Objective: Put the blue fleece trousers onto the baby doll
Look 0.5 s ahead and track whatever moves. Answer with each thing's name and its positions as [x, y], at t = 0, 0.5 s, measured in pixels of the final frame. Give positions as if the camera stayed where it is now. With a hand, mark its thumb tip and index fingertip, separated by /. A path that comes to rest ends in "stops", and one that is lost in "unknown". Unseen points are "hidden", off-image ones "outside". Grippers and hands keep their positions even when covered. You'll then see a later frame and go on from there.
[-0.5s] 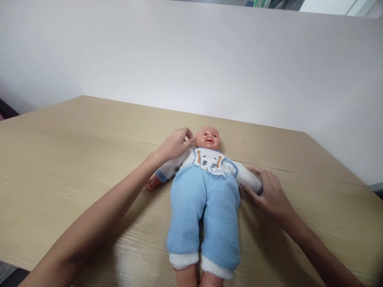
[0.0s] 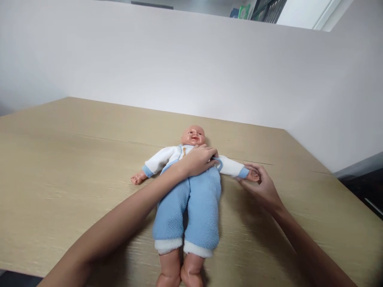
right hand: [237, 176]/[244, 164] [221, 163]/[216, 154]

